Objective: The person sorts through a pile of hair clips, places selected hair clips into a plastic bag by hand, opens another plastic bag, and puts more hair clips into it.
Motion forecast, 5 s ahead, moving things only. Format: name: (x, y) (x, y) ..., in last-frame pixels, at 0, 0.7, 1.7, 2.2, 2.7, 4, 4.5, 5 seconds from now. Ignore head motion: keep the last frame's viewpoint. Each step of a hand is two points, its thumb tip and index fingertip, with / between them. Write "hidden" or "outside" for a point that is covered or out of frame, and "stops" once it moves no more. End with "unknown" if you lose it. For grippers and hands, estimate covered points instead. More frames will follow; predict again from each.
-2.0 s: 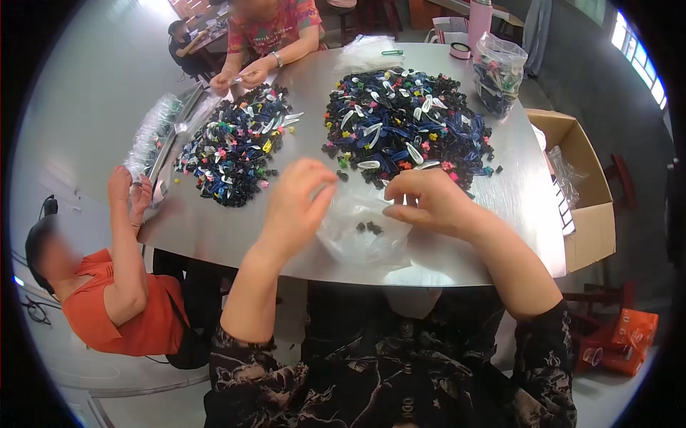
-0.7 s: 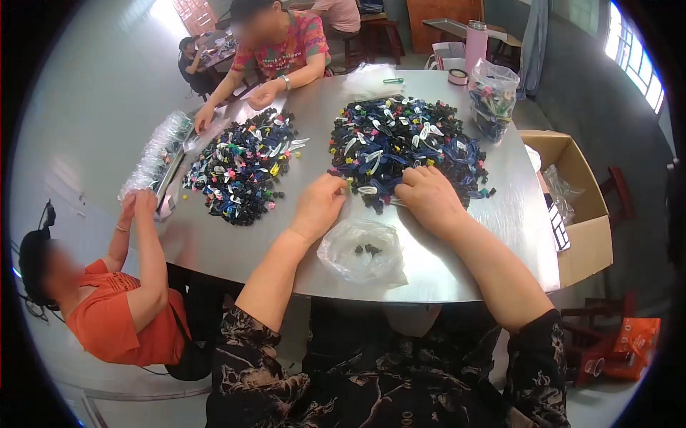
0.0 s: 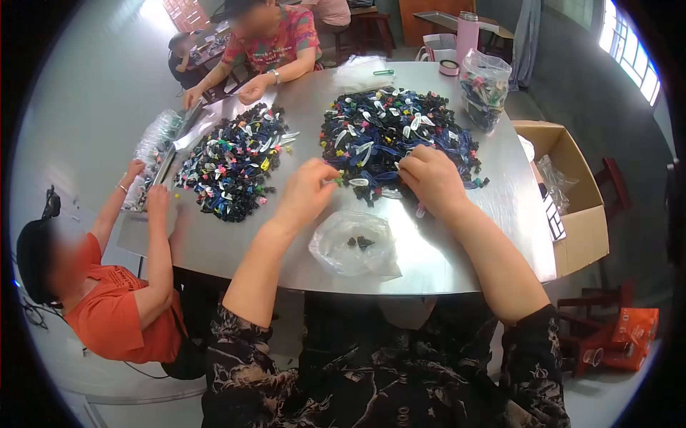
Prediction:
left hand: (334, 186)/(334, 181) (339, 222)/(336, 211) (317, 162)/(313, 155) (335, 211)/(333, 203) (327, 172)/(324, 166) (325, 155)/(321, 159) (357, 233)/(351, 226) (326, 166)/(322, 160)
right hand: (402, 174)/(404, 169) (423, 160)/(424, 155) (429, 154)/(429, 150) (428, 157)/(430, 153) (427, 157)/(428, 153) (431, 153)/(431, 148) (430, 155)/(429, 150) (436, 150)/(435, 144)

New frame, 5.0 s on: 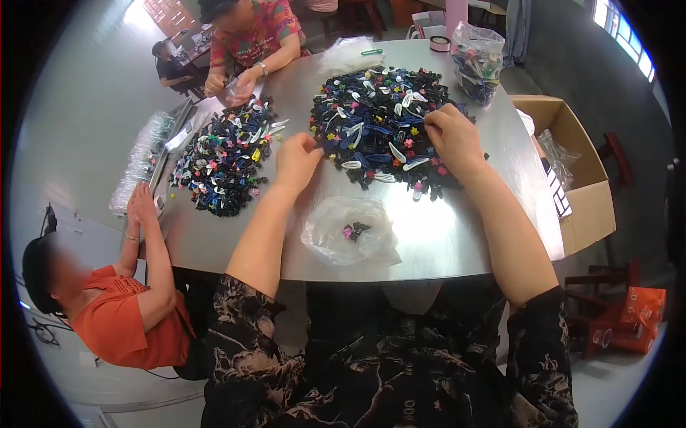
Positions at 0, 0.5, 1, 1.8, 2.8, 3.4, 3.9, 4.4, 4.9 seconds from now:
left hand: (317, 151)/(312, 146) (321, 147)/(313, 145) (349, 178)/(356, 171) (348, 167)/(350, 165) (327, 192)/(325, 187) (359, 186)/(348, 184) (345, 203)/(329, 204) (332, 170)/(323, 172) (325, 162)/(315, 167)

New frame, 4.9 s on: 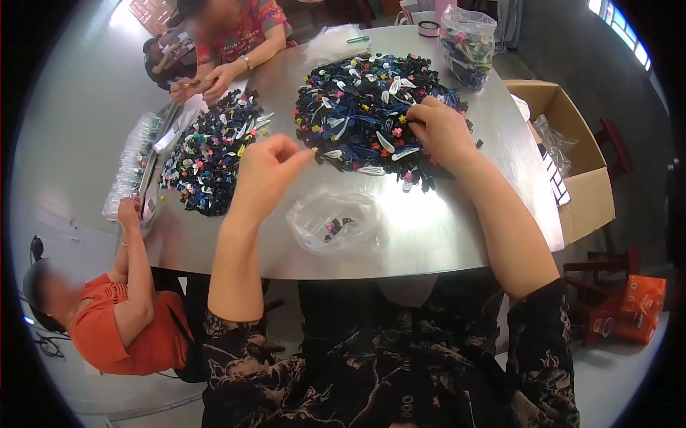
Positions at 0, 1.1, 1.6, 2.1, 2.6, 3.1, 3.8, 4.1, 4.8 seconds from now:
clear plastic bag: (333, 221) (359, 232) stops
left hand: (308, 156)/(298, 161) (326, 216)/(318, 212) (351, 167)/(349, 160) (352, 152)/(345, 150) (347, 174)/(344, 166) (330, 184)/(335, 175) (307, 150)/(307, 137) (325, 186)/(330, 179) (324, 168)/(319, 160)
right hand: (415, 123)/(412, 117) (401, 175)/(392, 166) (394, 169)/(389, 158) (398, 140)/(395, 133) (395, 161)/(389, 154) stops

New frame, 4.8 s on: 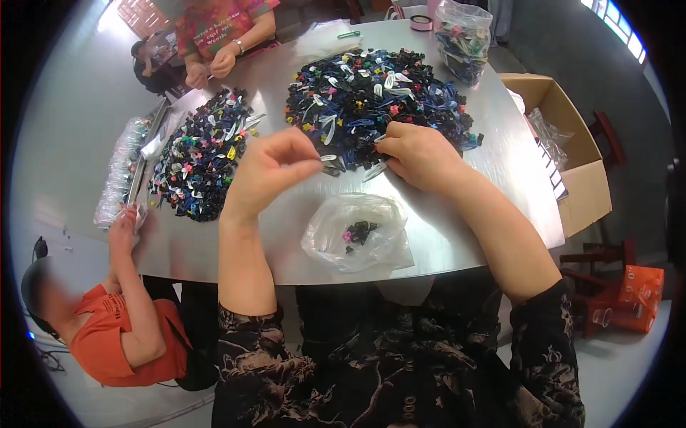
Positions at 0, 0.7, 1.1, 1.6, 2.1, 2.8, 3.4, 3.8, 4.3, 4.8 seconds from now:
left hand: (319, 169)/(314, 161) (312, 156)/(310, 148) (312, 159)/(308, 152) (323, 189)/(327, 180) (313, 150)/(320, 135) (320, 194)/(324, 188) (310, 159)/(312, 149) (317, 161)/(316, 155) (327, 181)/(324, 169) (337, 207)/(336, 200)
right hand: (394, 161)/(383, 149) (367, 215)/(363, 194) (360, 199)/(357, 184) (369, 158)/(373, 155) (380, 160)/(373, 150) (380, 162)/(378, 153) (380, 162)/(378, 155) (387, 149)/(384, 140) (422, 123)/(423, 118) (398, 169)/(393, 159)

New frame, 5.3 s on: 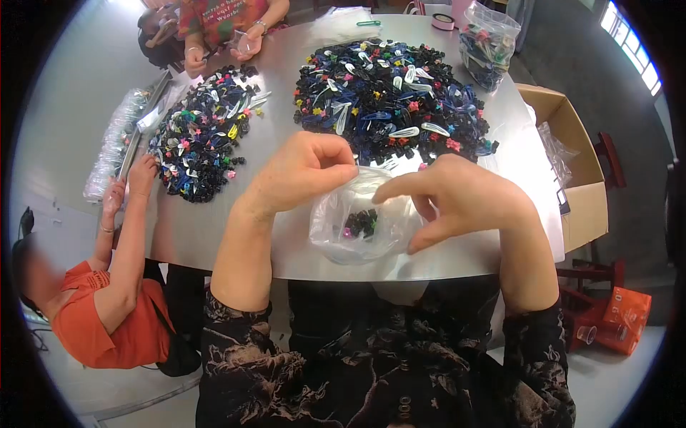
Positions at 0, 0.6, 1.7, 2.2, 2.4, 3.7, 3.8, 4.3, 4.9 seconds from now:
clear plastic bag: (361, 217) (355, 219) (366, 218) (374, 205) (373, 205) (384, 202) (384, 202) (385, 204) (374, 203)
small pink flower clip: (422, 167) (422, 167) (386, 185) hidden hidden hidden hidden hidden hidden
left hand: (354, 175)/(347, 180) (345, 173)/(339, 177) (354, 186)/(361, 190) (360, 188)/(364, 188) (360, 190)/(366, 187) (360, 185)/(364, 184) (361, 186)/(361, 188) (362, 179)/(363, 183) (364, 182)/(367, 182)
right hand: (417, 236)/(397, 210) (443, 167)/(437, 145) (397, 194)/(388, 181) (468, 186)/(463, 175) (460, 188)/(459, 178) (460, 173)/(477, 158) (458, 171)/(470, 156) (436, 135)/(435, 134) (426, 137)/(428, 135)

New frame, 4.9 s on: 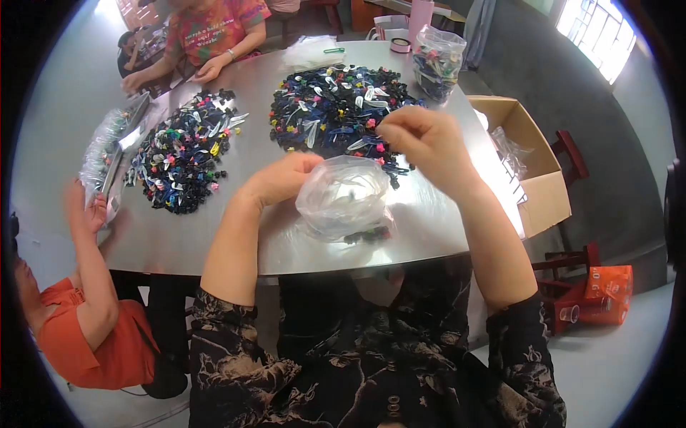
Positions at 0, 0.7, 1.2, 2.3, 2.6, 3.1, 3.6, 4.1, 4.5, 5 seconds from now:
right hand: (380, 135)/(382, 134) (377, 146)/(378, 145) (397, 178)/(399, 170) (403, 126)/(402, 124) (435, 139)/(439, 133) (447, 147)/(446, 140) (425, 123)/(425, 118) (436, 145)/(438, 138) (373, 146)/(367, 136) (399, 174)/(398, 165)

